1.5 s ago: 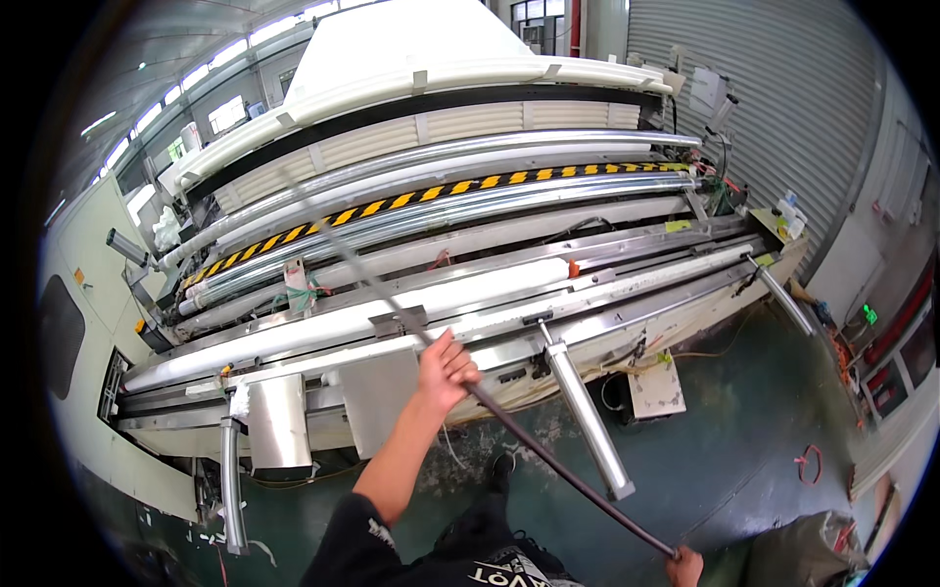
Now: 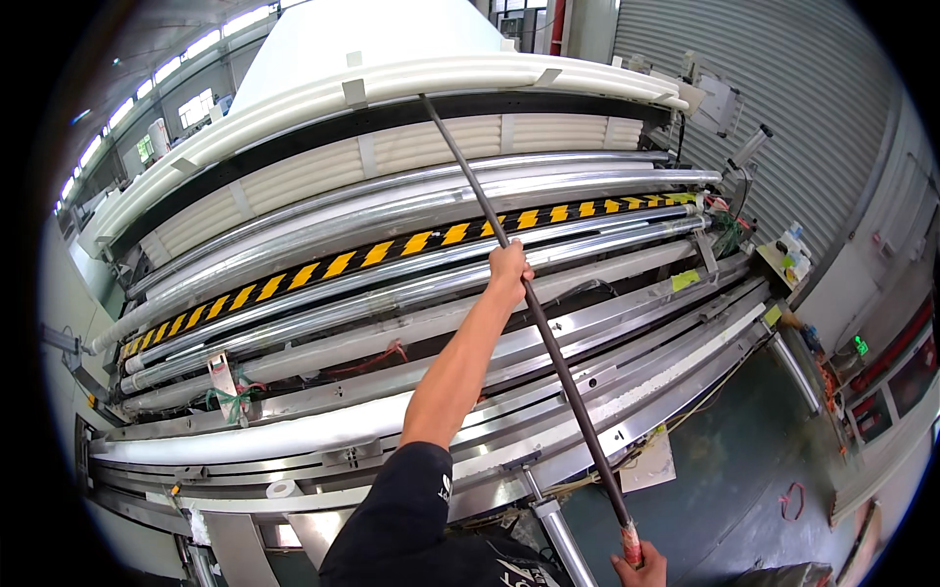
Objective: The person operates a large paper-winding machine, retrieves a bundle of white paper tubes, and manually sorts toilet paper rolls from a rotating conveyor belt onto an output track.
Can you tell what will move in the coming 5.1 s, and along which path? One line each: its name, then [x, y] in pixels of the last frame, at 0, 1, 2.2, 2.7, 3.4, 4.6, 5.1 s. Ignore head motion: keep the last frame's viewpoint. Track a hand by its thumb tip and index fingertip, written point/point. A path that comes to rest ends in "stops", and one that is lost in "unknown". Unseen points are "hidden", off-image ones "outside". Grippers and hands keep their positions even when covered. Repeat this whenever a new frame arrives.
long dark metal rod: [530, 301] [526, 286] outside outside outside outside hidden
left hand: [514, 238]/[517, 249] [505, 247]/[506, 258] outside outside outside outside outside
right hand: [619, 555]/[626, 554] [615, 555]/[627, 557] [588, 521]/[590, 498] [514, 547]/[499, 530] outside outside outside

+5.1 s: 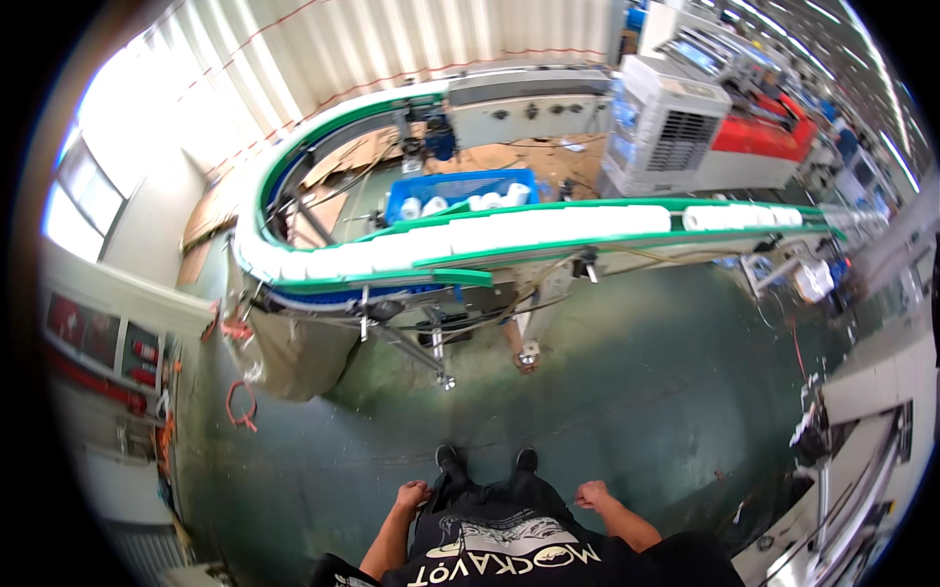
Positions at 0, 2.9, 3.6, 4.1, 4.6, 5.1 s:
bundle of long white paper tubes: hidden [125, 297] [125, 297] [114, 315] [124, 274] [112, 234]
left hand: [425, 484]/[428, 483] [152, 395]/[156, 397] [108, 296]/[108, 302] [110, 292]/[109, 301] [96, 258]/[97, 249] [84, 271]/[89, 256]
right hand: [578, 491]/[575, 491] [188, 314]/[192, 314] [117, 291]/[119, 277] [107, 297]/[108, 291] [86, 285]/[87, 272] [84, 291]/[81, 284]

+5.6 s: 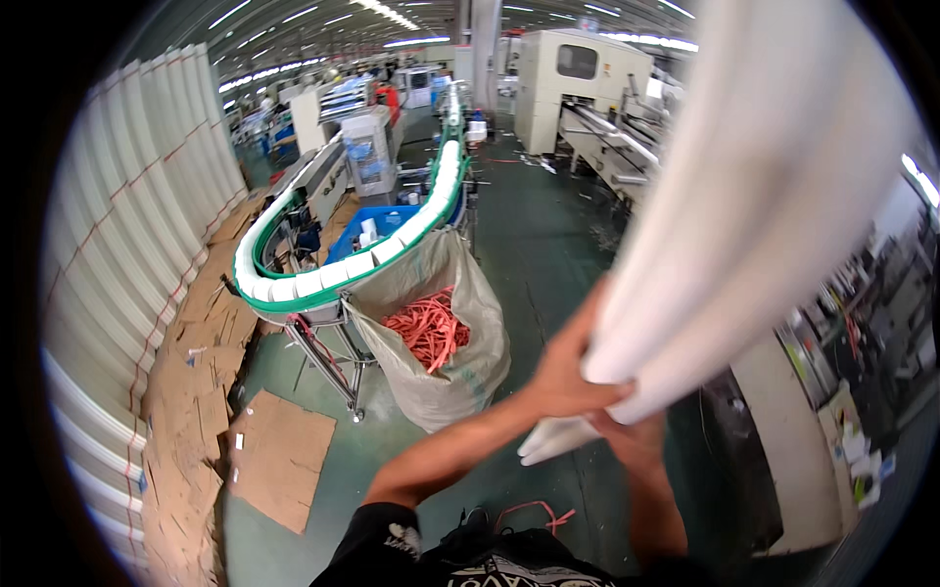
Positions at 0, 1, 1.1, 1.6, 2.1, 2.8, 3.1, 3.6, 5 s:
bundle of long white paper tubes: [698, 279] [706, 227] [684, 230] [681, 177] [733, 169] [757, 144] [784, 146] [803, 164] [789, 157]
single long white paper tube: hidden hidden hidden hidden hidden hidden [750, 168] [707, 174] [753, 166]
left hand: [626, 390]/[604, 287] [672, 272]/[672, 268] [667, 257]/[668, 257] [688, 175]/[702, 189] [716, 137]/[728, 143] [738, 115]/[746, 120] [751, 130]/[751, 132] [738, 142]/[740, 144] [766, 140]/[766, 141]
right hand: [587, 414]/[602, 376] [654, 300]/[660, 295] [652, 289]/[659, 283] [686, 219]/[710, 221] [762, 189]/[775, 188] [807, 179]/[813, 179] [822, 174]/[826, 164] [837, 188]/[840, 176] [796, 180]/[795, 184]

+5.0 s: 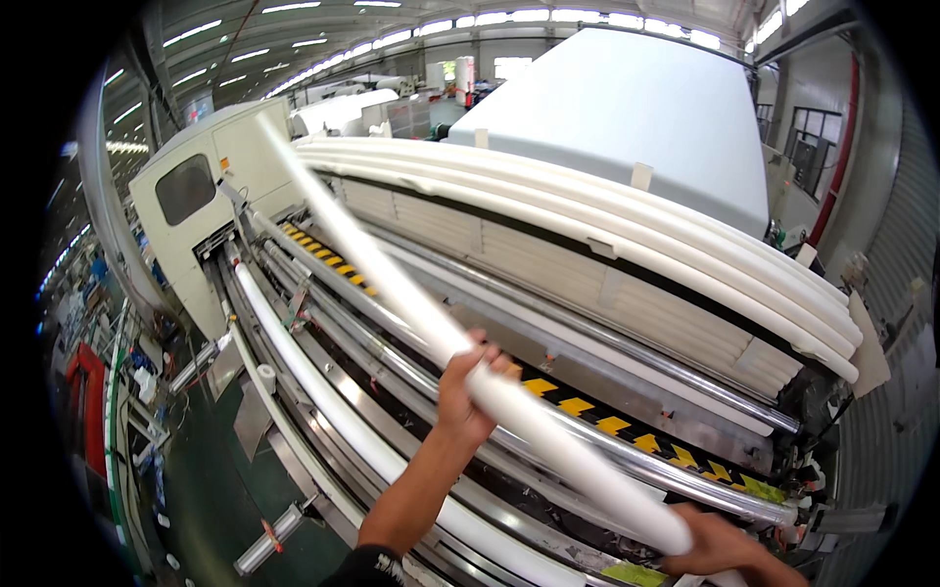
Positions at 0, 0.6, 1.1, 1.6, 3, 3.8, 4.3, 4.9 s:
single long white paper tube: [473, 367] [558, 183] [584, 178] [584, 178] hidden hidden hidden hidden
left hand: [474, 348]/[477, 338] [546, 210]/[547, 213] [339, 507]/[346, 502] outside outside outside unknown
right hand: [668, 567]/[662, 522] [817, 320]/[821, 281] [752, 257]/[759, 235] [538, 515]/[534, 505] outside outside outside outside

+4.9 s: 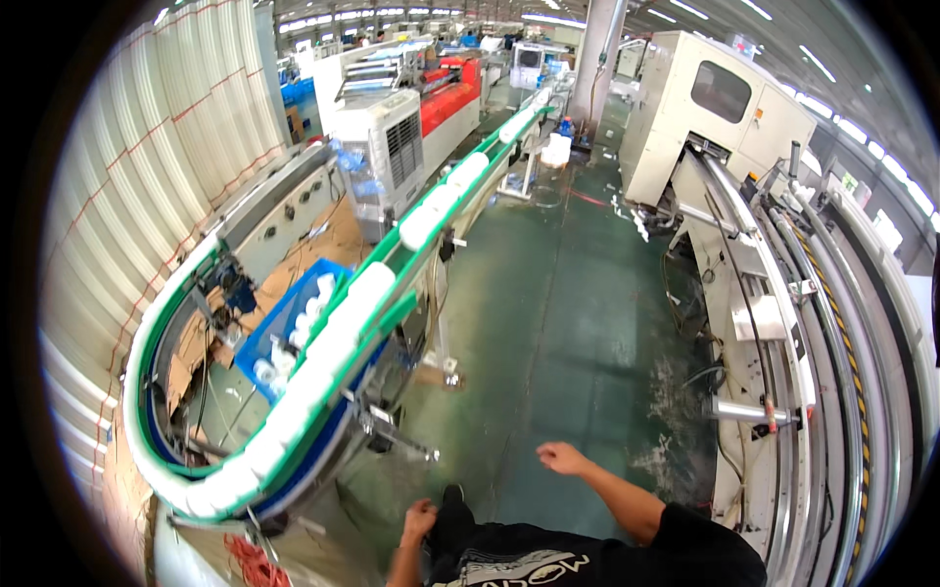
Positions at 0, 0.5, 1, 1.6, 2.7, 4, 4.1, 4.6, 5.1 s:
white toilet paper roll: hidden hidden hidden hidden hidden [558, 66] [554, 67] [575, 59] [575, 59]
left hand: [428, 508]/[423, 502] [499, 359]/[497, 358] [491, 285]/[492, 289] [552, 166]/[552, 169] [597, 107]/[597, 110] [560, 72]/[555, 70] [552, 74]/[547, 72] [541, 81]/[539, 81] [566, 74]/[563, 73]
right hand: [539, 458]/[535, 453] [578, 452]/[578, 457] [591, 245]/[589, 246] [612, 224]/[612, 226] [615, 128]/[615, 130] [605, 101]/[605, 103] [607, 103]/[607, 104] [605, 100]/[607, 103] [625, 101]/[627, 104]

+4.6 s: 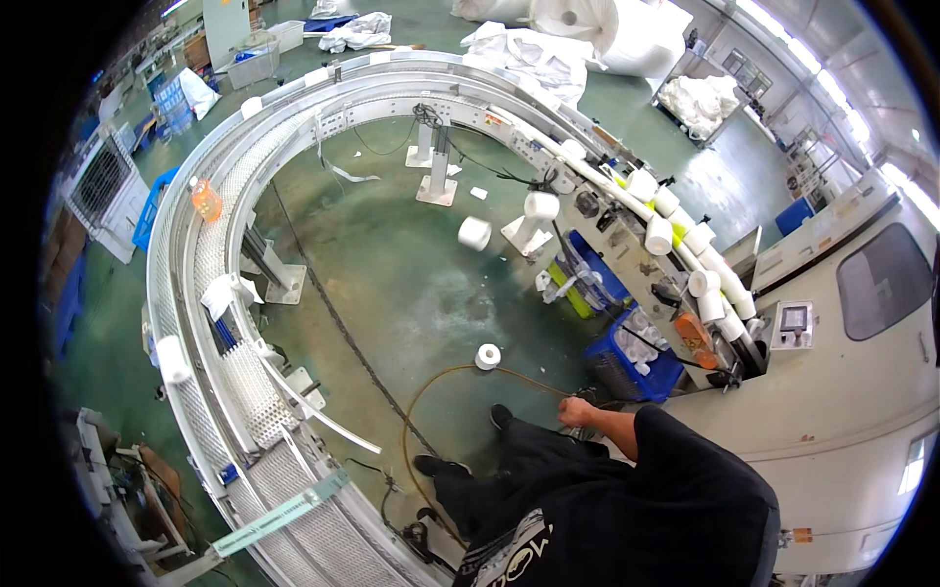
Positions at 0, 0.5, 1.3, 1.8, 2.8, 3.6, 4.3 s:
white toilet paper roll: [642, 185] [642, 185] [624, 172] stops
white toilet paper roll: hidden hidden hidden [666, 173] [643, 153] [613, 114] [613, 114]
white toilet paper roll: hidden hidden hidden hidden [635, 177] [628, 144] [628, 144]
white toilet paper roll: hidden hidden [704, 234] [704, 234] [704, 234] [702, 240] [704, 258]
left hand: outside [295, 486]/[285, 493] [538, 224]/[527, 221] [537, 207]/[528, 205] [609, 172]/[631, 164] [641, 204]/[661, 195] [645, 204]/[660, 199]
right hand: [551, 422]/[552, 414] [597, 331]/[608, 334] [627, 179]/[631, 186] [643, 201]/[654, 185] [636, 193]/[643, 178] [701, 240]/[711, 254] [713, 258]/[711, 265]

